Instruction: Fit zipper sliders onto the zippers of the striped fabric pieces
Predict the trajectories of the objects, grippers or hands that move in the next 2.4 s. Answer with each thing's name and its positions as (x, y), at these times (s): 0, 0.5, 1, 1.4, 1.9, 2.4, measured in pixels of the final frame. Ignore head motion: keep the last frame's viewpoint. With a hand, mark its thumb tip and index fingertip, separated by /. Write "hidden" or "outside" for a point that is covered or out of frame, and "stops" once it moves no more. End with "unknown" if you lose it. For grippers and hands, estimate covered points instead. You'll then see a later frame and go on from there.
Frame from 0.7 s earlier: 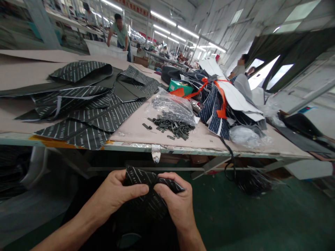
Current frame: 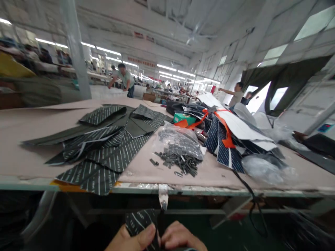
dark striped fabric piece with zipper: (158, 243) (157, 235) (159, 228) (160, 227) (161, 224) (162, 231)

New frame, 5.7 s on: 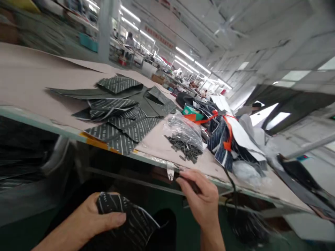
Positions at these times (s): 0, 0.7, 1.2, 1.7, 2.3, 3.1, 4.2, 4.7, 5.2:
dark striped fabric piece with zipper: (131, 222) (145, 217) (154, 218) (164, 214) (164, 205) (163, 202) (164, 200) stops
small dark zipper slider: (177, 174) (170, 175) stops
left hand: (130, 212)/(130, 217) (145, 209)/(142, 211) (160, 203)/(149, 214) (170, 204)/(164, 208) (174, 181)/(162, 196) (172, 179)/(163, 192) (175, 180)/(168, 192) (176, 180)/(170, 192) (175, 179)/(172, 192)
right hand: (179, 177)/(177, 175) (171, 179)/(169, 176) (160, 214)/(163, 203) (172, 209)/(171, 206) (179, 187)/(178, 199) (175, 182)/(174, 193) (176, 181)/(175, 192) stops

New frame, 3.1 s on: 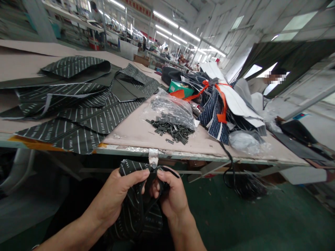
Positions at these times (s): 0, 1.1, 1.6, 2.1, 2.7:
dark striped fabric piece with zipper: (142, 199) (143, 197) (144, 197) (143, 196) (154, 189)
left hand: (151, 171)/(141, 188) (155, 171)/(148, 186) (155, 171)/(148, 187) (155, 170)/(152, 185) (147, 188)/(150, 195)
right hand: (158, 172)/(159, 183) (157, 171)/(160, 182) (159, 168)/(161, 180) (158, 169)/(160, 180) (158, 183)/(156, 179)

